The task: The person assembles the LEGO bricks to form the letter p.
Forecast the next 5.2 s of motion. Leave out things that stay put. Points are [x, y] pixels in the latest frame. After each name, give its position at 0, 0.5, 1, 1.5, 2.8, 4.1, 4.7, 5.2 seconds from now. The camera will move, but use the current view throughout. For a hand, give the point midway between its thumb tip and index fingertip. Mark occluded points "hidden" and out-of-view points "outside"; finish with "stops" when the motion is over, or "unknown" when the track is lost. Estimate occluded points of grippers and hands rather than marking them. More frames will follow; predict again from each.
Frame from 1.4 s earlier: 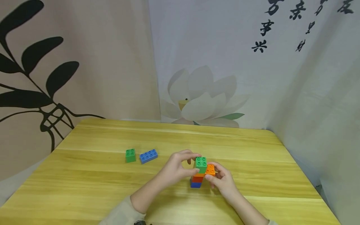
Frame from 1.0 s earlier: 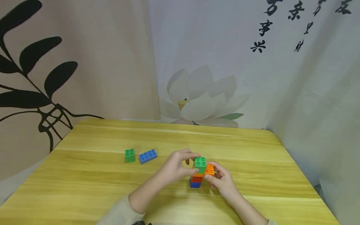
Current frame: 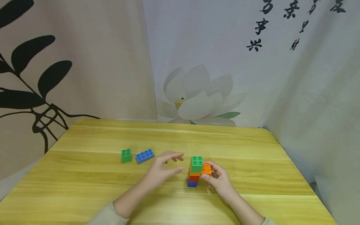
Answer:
green square LEGO brick: [127, 156] [127, 156] [127, 156] [127, 156] [127, 155] [129, 155] [136, 155] [148, 155]
left hand: [181, 161] [162, 157] [143, 155] [130, 150] [123, 152] [125, 151] [132, 151] [144, 152]

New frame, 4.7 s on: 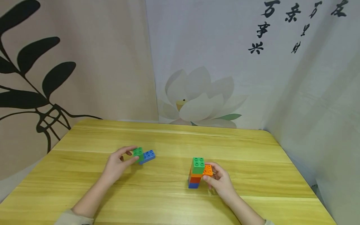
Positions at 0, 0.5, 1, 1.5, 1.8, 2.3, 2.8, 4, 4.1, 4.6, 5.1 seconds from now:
green square LEGO brick: [138, 155] [150, 156] [166, 153] [179, 152] [188, 152] [201, 154] [210, 156] [214, 165] stops
left hand: [134, 152] [146, 153] [161, 151] [175, 150] [184, 150] [198, 152] [206, 154] [211, 162] [211, 163] [210, 164] [210, 166]

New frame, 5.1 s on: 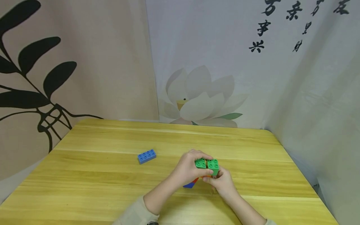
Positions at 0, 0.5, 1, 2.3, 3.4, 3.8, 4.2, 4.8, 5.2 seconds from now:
left hand: [210, 165] [209, 165] [210, 167] [203, 160] [173, 158] [162, 157] [152, 156] [144, 154] [142, 156]

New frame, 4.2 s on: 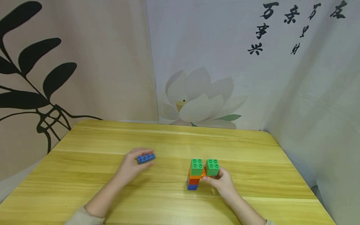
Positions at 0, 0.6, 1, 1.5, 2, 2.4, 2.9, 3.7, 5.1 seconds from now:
long light blue LEGO brick: [146, 158] [146, 158] [146, 157] [146, 157] [146, 158] [147, 158] [150, 157] [161, 158] [187, 158]
left hand: [151, 157] [143, 155] [141, 157] [140, 157] [140, 158] [142, 158] [145, 156] [156, 158] [182, 157]

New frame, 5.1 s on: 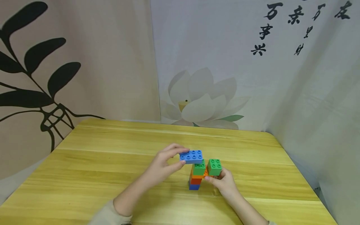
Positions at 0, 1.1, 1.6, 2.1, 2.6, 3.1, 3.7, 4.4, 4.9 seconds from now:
long light blue LEGO brick: [191, 157] [206, 159] [207, 161] stops
left hand: [185, 157] [200, 158] [201, 160] [202, 160] stops

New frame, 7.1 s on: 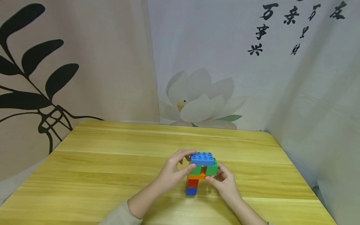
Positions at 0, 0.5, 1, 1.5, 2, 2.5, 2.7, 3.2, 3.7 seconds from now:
green square LEGO brick: [212, 169] [208, 168] [206, 167] [204, 167] stops
long light blue LEGO brick: [202, 159] [199, 156] [196, 157] [195, 157] stops
left hand: [194, 159] [191, 155] [187, 155] [186, 156] [186, 158] stops

